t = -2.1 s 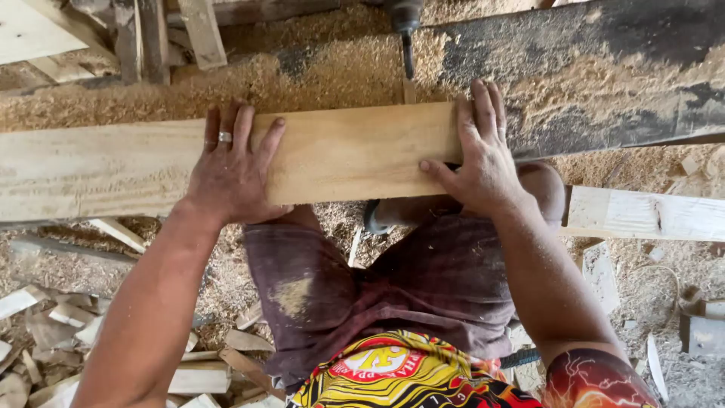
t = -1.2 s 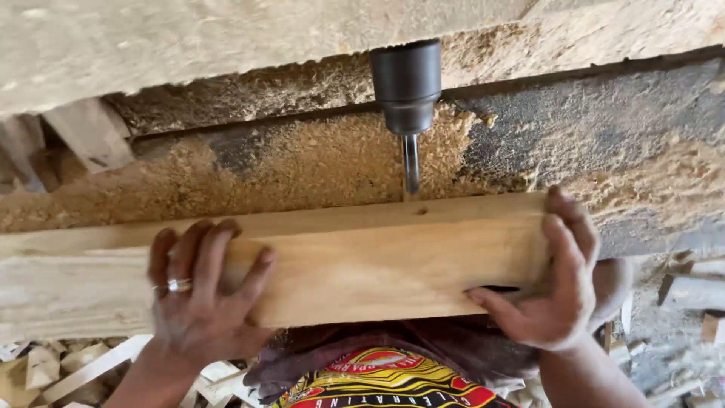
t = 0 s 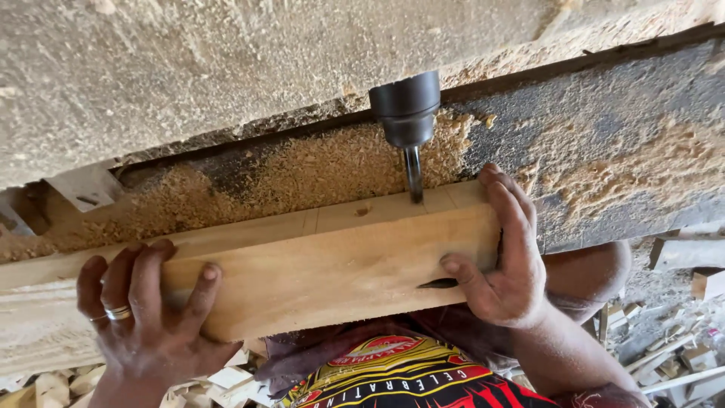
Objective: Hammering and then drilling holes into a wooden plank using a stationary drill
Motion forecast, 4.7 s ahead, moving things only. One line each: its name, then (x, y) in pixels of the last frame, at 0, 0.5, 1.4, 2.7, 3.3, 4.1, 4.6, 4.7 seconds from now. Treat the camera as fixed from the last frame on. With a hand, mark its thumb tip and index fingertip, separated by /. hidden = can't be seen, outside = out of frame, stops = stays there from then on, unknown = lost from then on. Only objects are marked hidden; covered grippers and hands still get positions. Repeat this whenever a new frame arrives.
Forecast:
long pale wooden plank: (255, 278) (262, 279) (268, 288) (324, 380) (314, 387) (306, 390) (307, 358) (309, 350)
left hand: (259, 303)/(214, 254) (251, 306)/(225, 248) (257, 318)/(225, 257) (291, 347)/(264, 389) (291, 352)/(258, 401) (279, 341)/(257, 399) (308, 350)/(259, 372) (290, 333)/(276, 344)
right hand: (445, 254)/(493, 185) (457, 247)/(500, 182) (461, 248)/(511, 187) outside/(529, 400) outside/(509, 398) outside (457, 382)/(499, 343) (463, 352)/(488, 333)

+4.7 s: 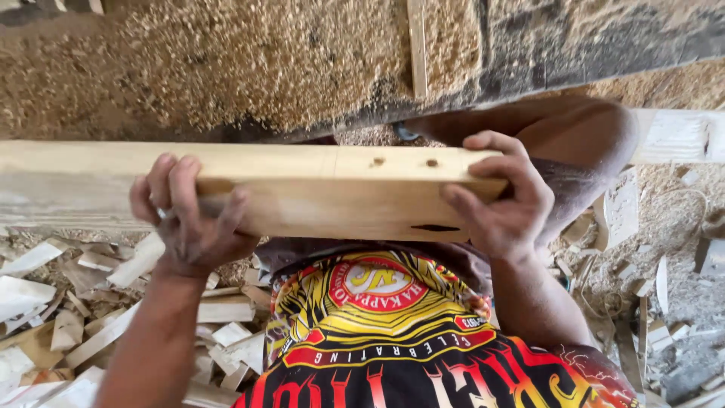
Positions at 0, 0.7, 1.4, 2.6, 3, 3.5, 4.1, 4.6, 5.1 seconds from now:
long pale wooden plank: (283, 193) (243, 91) (210, 37) (225, 63) (230, 59) (217, 55) (221, 56) (204, 42) (221, 57)
left hand: (267, 197)/(248, 182) (193, 164)/(206, 68) (220, 97)/(166, 2) (239, 164)/(171, 7) (218, 167)/(176, 6) (216, 147)/outside (213, 142)/outside (211, 130)/outside (227, 143)/outside
right hand: (446, 198)/(472, 173) (428, 123)/outside (469, 33)/outside (495, 53)/outside (546, 33)/outside outside outside outside outside

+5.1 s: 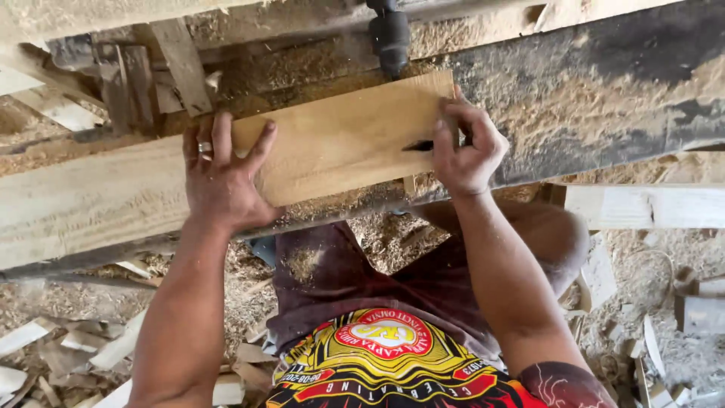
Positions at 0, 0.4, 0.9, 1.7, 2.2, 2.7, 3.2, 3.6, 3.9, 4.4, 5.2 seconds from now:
long pale wooden plank: (294, 153) (298, 144) (297, 156) (292, 137) (291, 123) (301, 145) (295, 130) (300, 138) (301, 136) (300, 139) (299, 134)
left hand: (285, 199)/(268, 126) (291, 201)/(271, 114) (282, 206)/(268, 123) (280, 181)/(271, 108) (286, 155)/(269, 103) (288, 147)/(294, 108) (284, 144)/(285, 103) (290, 148)/(288, 106) (293, 145)/(289, 105) (290, 158)/(288, 113) (285, 160)/(286, 107)
right hand: (444, 120)/(449, 114) (443, 105)/(453, 99) (441, 118)/(448, 108) (428, 116)/(440, 105) (408, 131)/(440, 75) (406, 149)/(436, 103) (390, 157)/(410, 99) (407, 149)/(412, 100) (398, 151)/(408, 99) (410, 147)/(407, 94) (404, 137)/(400, 80)

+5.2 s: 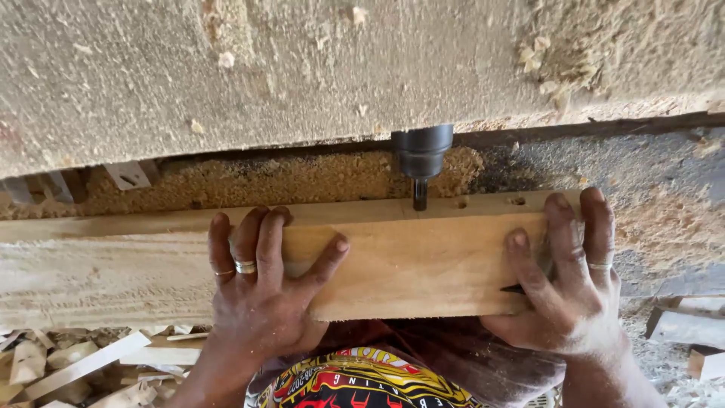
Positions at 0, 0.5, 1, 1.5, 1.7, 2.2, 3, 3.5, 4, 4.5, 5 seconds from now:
long pale wooden plank: (353, 265) (352, 265) (351, 270) (358, 266) (357, 265) (349, 301) (349, 278) (343, 306) (341, 310) (345, 304) (354, 281)
left hand: (330, 293)/(342, 234) (358, 303)/(342, 231) (367, 314)/(343, 236) (341, 297)/(347, 231) (327, 288)/(346, 229) (318, 329)/(347, 256) (306, 296)/(344, 235) (297, 338)/(335, 262) (295, 312)/(330, 274) (286, 331)/(341, 255) (321, 300)/(341, 248)
right hand: (489, 275)/(512, 227) (500, 274)/(517, 227) (501, 288)/(517, 230) (502, 278)/(521, 230) (495, 278)/(516, 225) (511, 322)/(539, 281) (493, 288)/(509, 229) (517, 322)/(524, 273) (500, 317)/(515, 262) (503, 324)/(534, 275) (499, 296)/(519, 242)

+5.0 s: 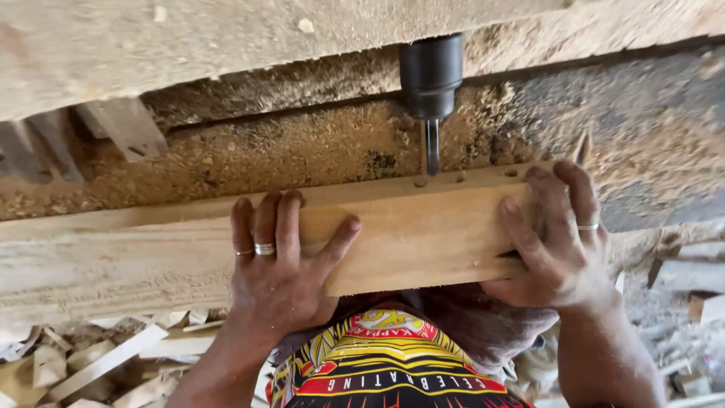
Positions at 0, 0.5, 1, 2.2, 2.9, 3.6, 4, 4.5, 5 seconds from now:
left hand: (337, 261)/(353, 213) (332, 264)/(355, 211) (339, 242)/(356, 206) (371, 261)/(360, 200) (356, 260)/(358, 200) (337, 265)/(354, 216) (337, 259)/(360, 207) (337, 259)/(353, 206) (347, 278)/(354, 215)
right hand: (489, 249)/(503, 199) (475, 253)/(501, 201) (478, 249)/(498, 198) (486, 236)/(500, 184) (498, 241)/(499, 178) (486, 250)/(497, 200) (492, 249)/(494, 195) (494, 238)/(502, 182) (491, 252)/(498, 195)

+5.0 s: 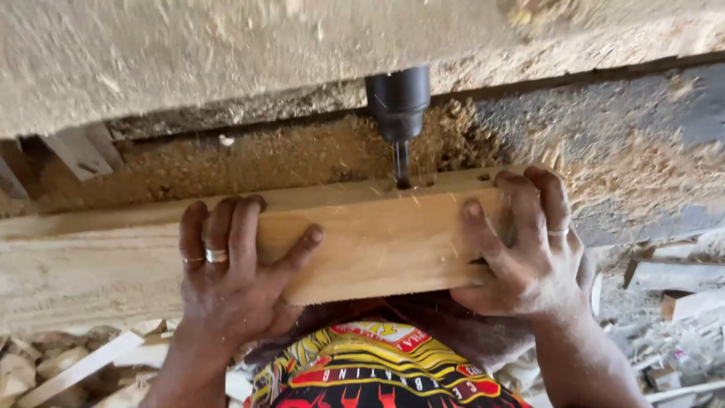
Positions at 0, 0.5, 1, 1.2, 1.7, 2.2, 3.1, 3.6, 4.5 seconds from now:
long pale wooden plank: (331, 245) (335, 238) (336, 234) (334, 236) (333, 245) (336, 241) (337, 219) (335, 249) (335, 245)
left hand: (310, 287)/(316, 221) (311, 273)/(320, 216) (301, 246)/(324, 207) (309, 257)/(320, 207) (305, 261)/(323, 216) (307, 273)/(324, 221) (306, 243)/(325, 191) (295, 269)/(322, 228) (313, 276)/(322, 221)
right hand: (464, 257)/(467, 200) (470, 244)/(474, 193) (469, 249)/(474, 189) (470, 234)/(473, 182) (465, 255)/(467, 200) (463, 255)/(469, 200) (471, 223)/(473, 166) (470, 243)/(470, 196) (462, 252)/(462, 197)

